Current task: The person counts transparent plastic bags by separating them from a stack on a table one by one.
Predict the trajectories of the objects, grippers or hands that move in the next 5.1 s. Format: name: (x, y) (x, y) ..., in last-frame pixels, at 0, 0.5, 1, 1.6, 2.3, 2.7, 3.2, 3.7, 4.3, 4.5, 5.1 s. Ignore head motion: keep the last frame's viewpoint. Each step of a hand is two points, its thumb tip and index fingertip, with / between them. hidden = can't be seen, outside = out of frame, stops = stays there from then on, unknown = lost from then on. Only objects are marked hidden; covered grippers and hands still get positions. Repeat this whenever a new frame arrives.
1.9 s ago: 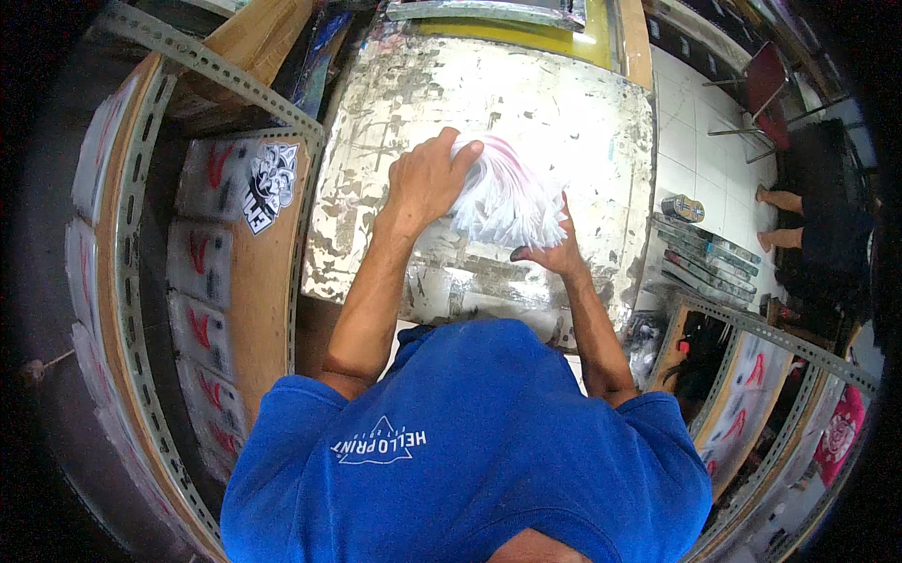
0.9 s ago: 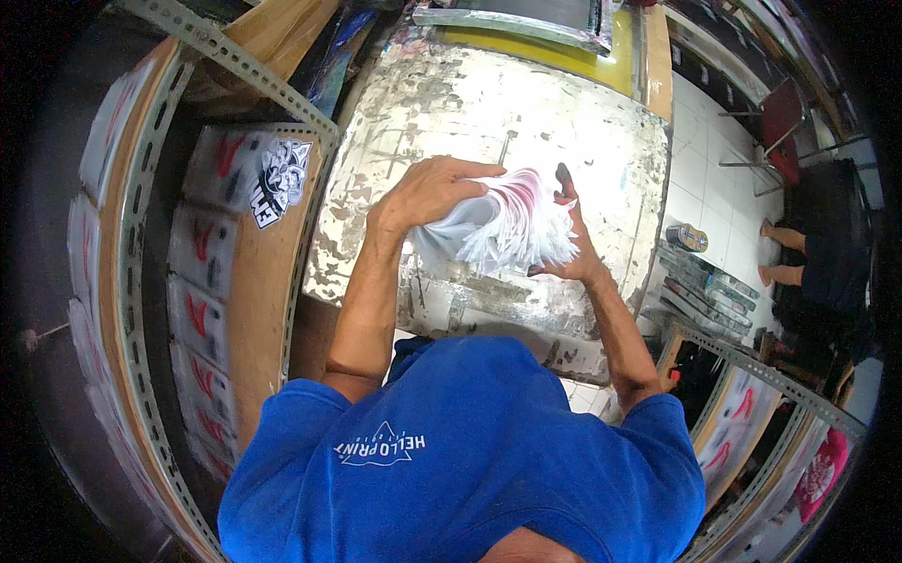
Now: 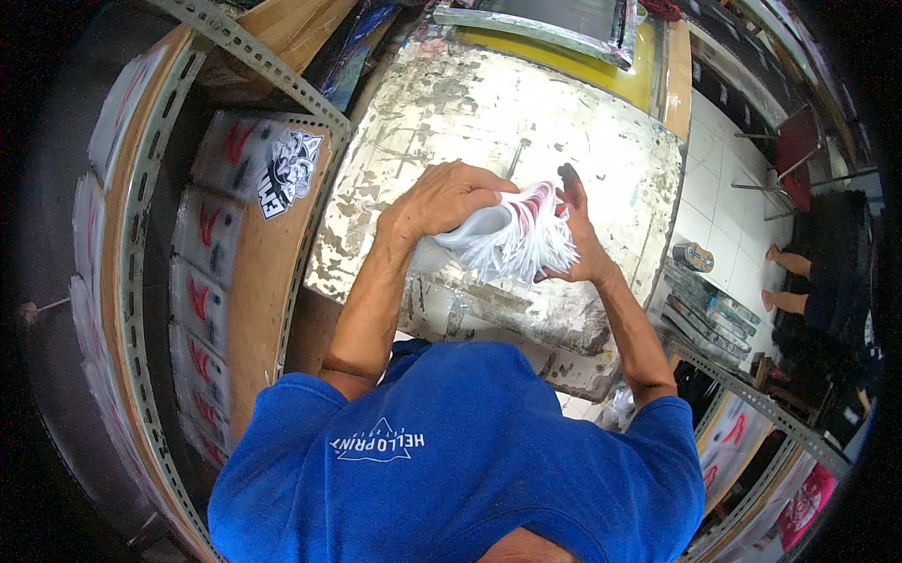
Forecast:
stack of clear plastic bags with red print: (513, 232) (508, 230) (500, 240) (487, 249) (483, 245) (491, 246) (492, 248) (493, 239) (476, 283) (481, 293) (498, 273)
left hand: (494, 198)/(508, 192) (489, 190)/(497, 165) (488, 215)/(496, 198) (439, 282)/(441, 214) (447, 225)/(448, 230) (485, 316)/(470, 212) (456, 282)/(454, 240) (475, 250)/(466, 234) (451, 247)/(457, 251) (454, 236)/(468, 251) (444, 255)/(448, 241)
right hand: (536, 276)/(543, 191) (537, 270)/(555, 200) (530, 257)/(546, 213) (529, 255)/(543, 218) (522, 233)/(542, 204) (524, 238)/(543, 208) (526, 232)/(548, 209) (525, 226)/(550, 203) (506, 246)/(535, 224) (521, 254)/(547, 242) (545, 258)/(569, 238)

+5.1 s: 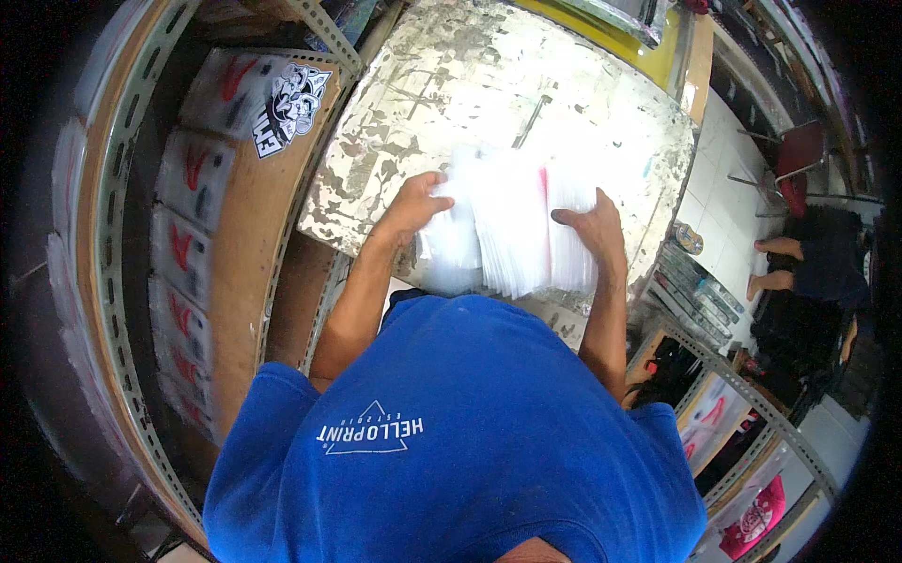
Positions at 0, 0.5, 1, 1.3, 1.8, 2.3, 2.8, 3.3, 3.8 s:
stack of clear plastic bags with red print: (507, 225) (516, 217) (531, 205) (524, 179) (525, 223) (547, 154) (527, 198) (519, 195) (519, 198)
left hand: (454, 202)/(456, 188) (466, 194)/(463, 183) (494, 174)/(493, 161) (475, 187)/(476, 166) (486, 272)/(480, 209) (528, 179)/(500, 160) (471, 177)/(465, 168) (459, 187)/(452, 167) (497, 212)/(479, 168)
right hand: (558, 215)/(580, 199) (551, 216)/(584, 205) (550, 199)/(584, 182) (535, 217)/(577, 198) (515, 280)/(566, 227) (530, 191)/(580, 162) (600, 198)/(596, 190) (608, 214)/(658, 213) (507, 228)/(549, 180)

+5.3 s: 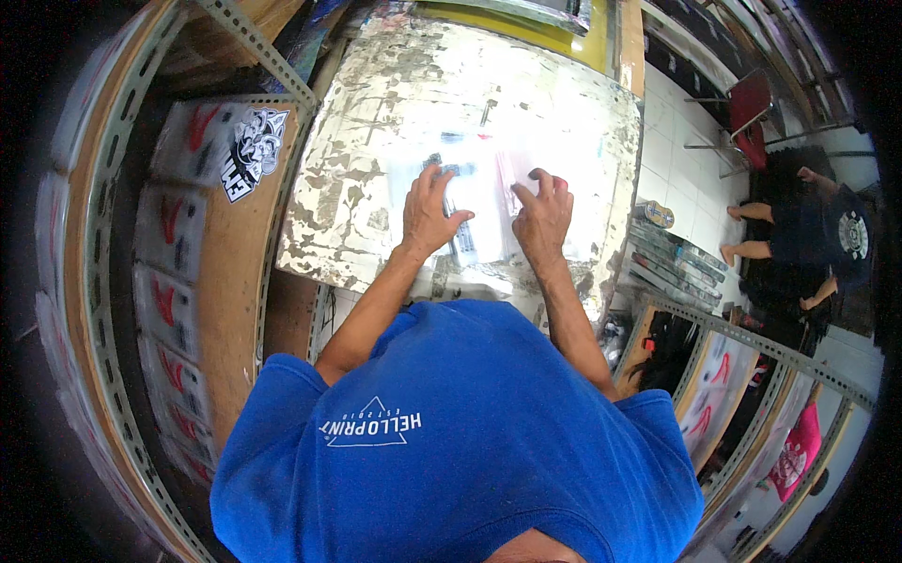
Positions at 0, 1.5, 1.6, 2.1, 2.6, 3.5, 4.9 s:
stack of clear plastic bags with red print: (488, 197) (469, 206) (467, 206) (467, 199) (475, 197) (488, 194) (487, 188)
left hand: (468, 215)/(449, 174) (404, 179)/(403, 173) (409, 191)/(390, 175) (405, 189)/(383, 167) (407, 188)/(386, 164) (420, 190)/(393, 161) (409, 192)/(375, 166)
right hand: (528, 207)/(521, 184) (468, 210)/(473, 178) (487, 206)/(496, 173) (519, 198)/(519, 170) (533, 194)/(557, 168) (542, 193)/(598, 174) (534, 192)/(579, 173)

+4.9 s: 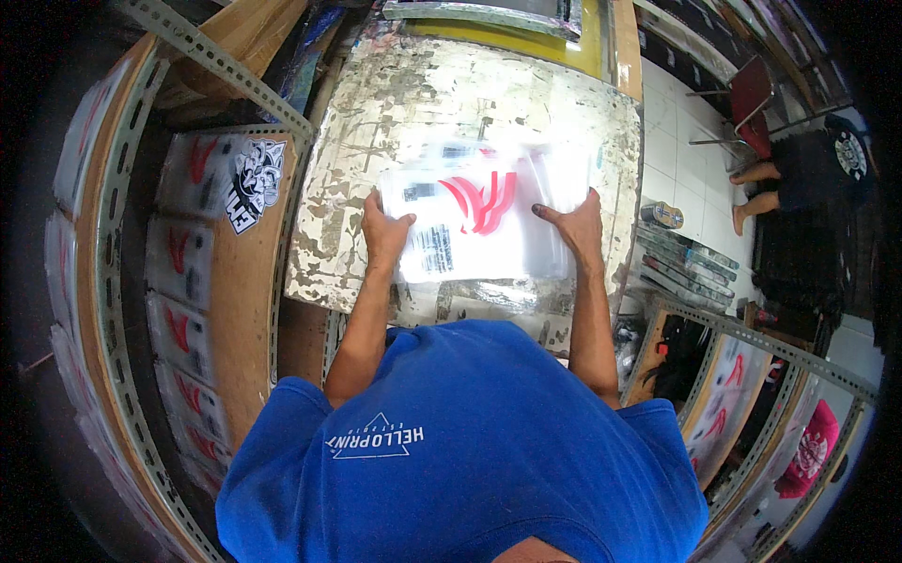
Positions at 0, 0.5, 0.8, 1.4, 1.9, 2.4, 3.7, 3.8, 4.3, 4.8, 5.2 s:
thick batch of clear printed plastic bags: hidden hidden hidden (473, 230) (464, 251) (462, 268) (431, 190) (417, 85) (404, 88) (413, 92) (416, 92)
left hand: (411, 216)/(376, 191) (414, 216)/(374, 188) (415, 214)/(374, 188) (402, 211)/(377, 182) (386, 228)/(379, 217) (415, 270)/(405, 251) (355, 203)/(345, 188) (338, 135)/(327, 124) (356, 115)/(351, 112) stops
right hand: (535, 209)/(580, 185) (537, 221)/(568, 192) (530, 221)/(546, 198) (540, 236)/(550, 207) (534, 238)/(552, 201) (520, 259)/(544, 220) (514, 191)/(522, 158) (507, 125)/(526, 95) (478, 111)/(490, 82) (481, 104)/(506, 63) (489, 104)/(501, 64)

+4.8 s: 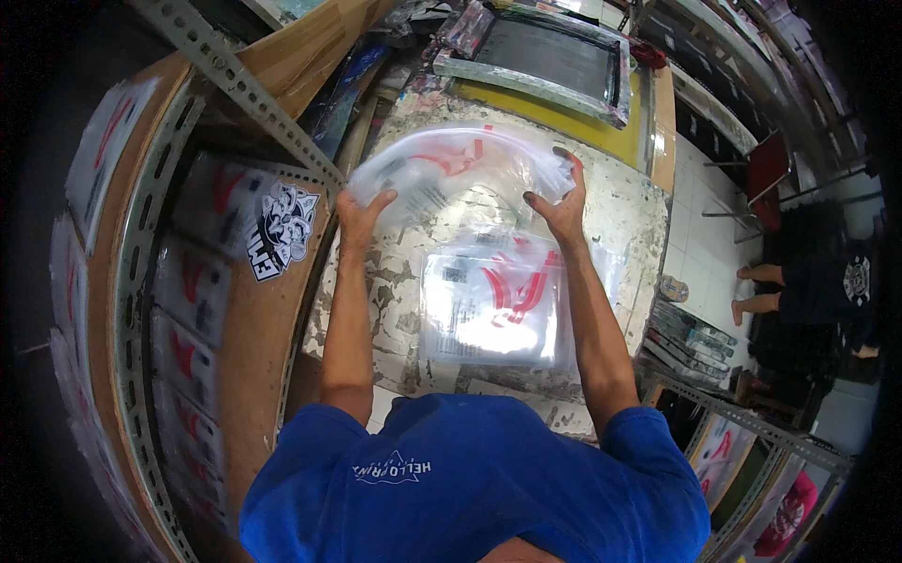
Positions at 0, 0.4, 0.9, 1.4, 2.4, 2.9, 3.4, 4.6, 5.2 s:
thick batch of clear printed plastic bags: (459, 169) (459, 166) (458, 167) (453, 166) (456, 157) (464, 181) (482, 149) (512, 173) (514, 185)
left hand: (394, 191)/(385, 174) (394, 183)/(383, 171) (395, 193)/(382, 177) (388, 186)/(377, 181) (386, 166)/(375, 154) (408, 180)/(401, 172) (404, 151)/(401, 150) (453, 145)/(441, 147) (440, 224)/(451, 195)
right hand: (525, 194)/(555, 151) (530, 189)/(547, 147) (527, 186)/(539, 155) (514, 176)/(525, 162) (523, 164)/(533, 151) (519, 177)/(530, 167) (534, 183)/(555, 154) (575, 179)/(572, 175) (570, 188)/(588, 178)

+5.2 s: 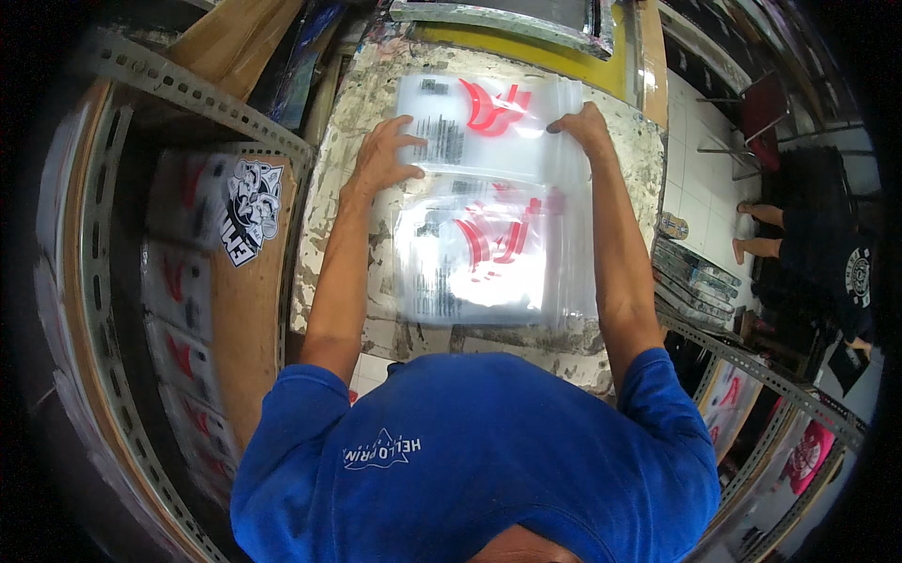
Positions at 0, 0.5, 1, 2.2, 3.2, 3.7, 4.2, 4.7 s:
thin batch of clear printed plastic bags: hidden hidden hidden (473, 301) (368, 260) (366, 257) (457, 116) (474, 122)
left hand: (414, 177)/(422, 145) (414, 168)/(417, 129) (437, 225)/(404, 188) (411, 255)/(376, 193) (305, 303)/(303, 294) (305, 290)/(295, 280) (382, 123)/(376, 120) (403, 131)/(387, 106)
right hand: (551, 124)/(571, 113) (546, 183)/(559, 151) (549, 257)/(586, 228) (520, 328)/(505, 286) (439, 258)/(447, 225) (435, 248)/(441, 228) (526, 120)/(526, 105) (537, 117)/(537, 107)

